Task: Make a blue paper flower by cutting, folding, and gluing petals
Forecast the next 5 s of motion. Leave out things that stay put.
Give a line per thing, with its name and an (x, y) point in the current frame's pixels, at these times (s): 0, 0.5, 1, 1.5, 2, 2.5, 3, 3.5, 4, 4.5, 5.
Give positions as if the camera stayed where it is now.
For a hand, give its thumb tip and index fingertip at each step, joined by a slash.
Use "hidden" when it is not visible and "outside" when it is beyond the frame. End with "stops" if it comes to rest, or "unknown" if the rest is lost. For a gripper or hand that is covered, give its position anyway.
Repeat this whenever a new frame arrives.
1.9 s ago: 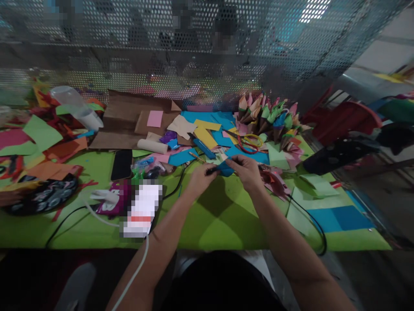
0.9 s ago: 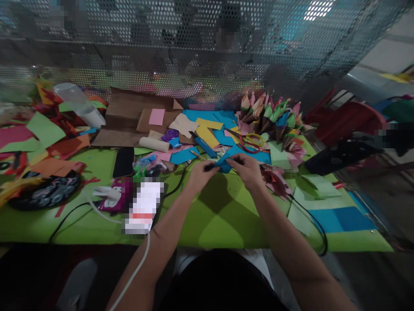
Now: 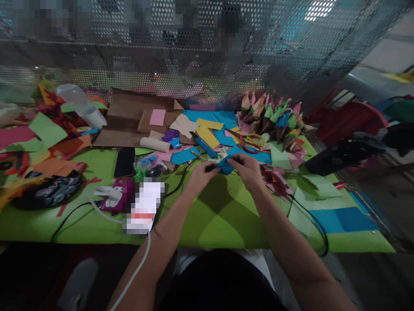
blue folded paper flower: (224, 164) (222, 161) (221, 161) (223, 165) (224, 167) (223, 164) (223, 163) (224, 163) (220, 155) (222, 158) (218, 158)
left hand: (220, 169)/(220, 169) (217, 165)/(218, 167) (219, 166)/(218, 166) (220, 166)/(221, 171) (221, 168)/(224, 169) (218, 167)/(217, 166) (219, 167)/(217, 164) (219, 167)/(217, 167) (216, 162)/(212, 163) (219, 167)/(218, 163) (217, 166)/(215, 166)
right hand: (226, 159)/(228, 161) (224, 160)/(227, 164) (224, 161)/(229, 163) (221, 163)/(228, 164) (223, 165)/(226, 164) (223, 163)/(226, 163) (223, 163)/(226, 163) (225, 159)/(228, 163) (222, 162)/(223, 154) (222, 161)/(229, 166) (220, 165)/(214, 152)

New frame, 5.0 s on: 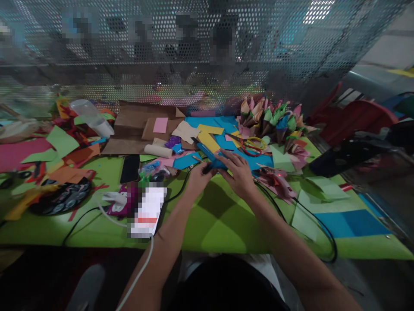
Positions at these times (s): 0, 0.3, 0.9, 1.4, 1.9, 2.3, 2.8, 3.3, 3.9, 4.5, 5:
left hand: (218, 170)/(216, 170) (217, 170)/(213, 166) (221, 171)/(218, 160) (217, 169)/(219, 162) (214, 165)/(214, 159) (214, 164)/(214, 157) (212, 162)/(216, 155) (213, 163)/(215, 163) (219, 170)/(219, 167) stops
right hand: (220, 169)/(214, 156) (219, 173)/(213, 161) (221, 175)/(218, 169) (217, 175)/(216, 165) (215, 177)/(220, 151) (215, 176)/(219, 151) (216, 174)/(219, 152) (216, 172)/(220, 152) (222, 165)/(228, 167) (224, 163)/(232, 170) (225, 163)/(232, 168)

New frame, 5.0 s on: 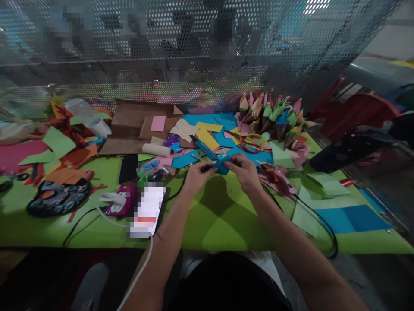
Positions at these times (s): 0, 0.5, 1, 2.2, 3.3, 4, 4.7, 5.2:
blue folded paper flower: (222, 164) (223, 166) (223, 167) (215, 161) (213, 171) (218, 167) stops
left hand: (218, 169)/(217, 168) (219, 169)/(216, 167) (219, 170)/(215, 168) (210, 163)/(207, 164) (207, 172)/(211, 172) (192, 174)/(194, 160) (164, 180)/(174, 166) (189, 171)/(192, 157)
right hand: (223, 161)/(230, 166) (224, 161)/(229, 165) (224, 160)/(229, 165) (218, 166)/(219, 148) (213, 173)/(209, 168) (215, 170)/(214, 170) (218, 171)/(218, 168) (218, 171)/(219, 169)

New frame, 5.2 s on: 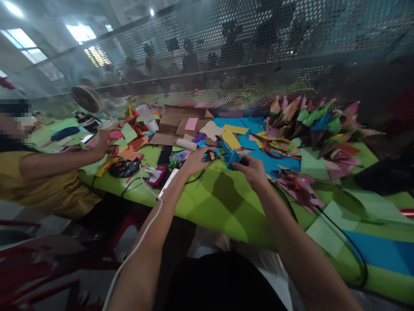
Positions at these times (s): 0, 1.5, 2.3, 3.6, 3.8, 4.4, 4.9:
left hand: (208, 162)/(213, 151) (227, 171)/(231, 166) (229, 171)/(230, 163) (229, 172)/(227, 160) (229, 172)/(226, 159) stops

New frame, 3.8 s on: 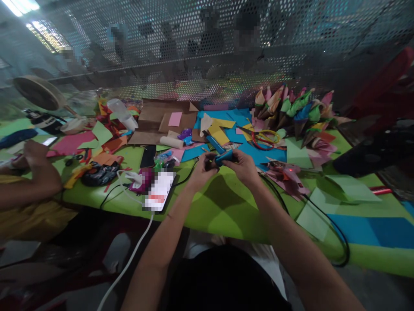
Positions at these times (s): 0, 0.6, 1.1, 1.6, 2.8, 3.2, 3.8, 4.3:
blue folded paper flower: (224, 157) (223, 159) (223, 160) (223, 159) (218, 163) (216, 164) (216, 164) (210, 163)
left hand: (219, 171)/(215, 157) (218, 171)/(213, 160) (217, 172)/(212, 159) (217, 171)/(215, 162) (219, 173)/(218, 165) (214, 159)/(218, 165) (212, 161)/(213, 161) (208, 158)/(211, 161)
right hand: (221, 161)/(223, 160) (219, 161)/(222, 166) (220, 163)/(224, 169) (221, 164)/(229, 168) (220, 166)/(223, 170) (220, 168)/(217, 171) (213, 170)/(212, 162) (216, 167)/(209, 163)

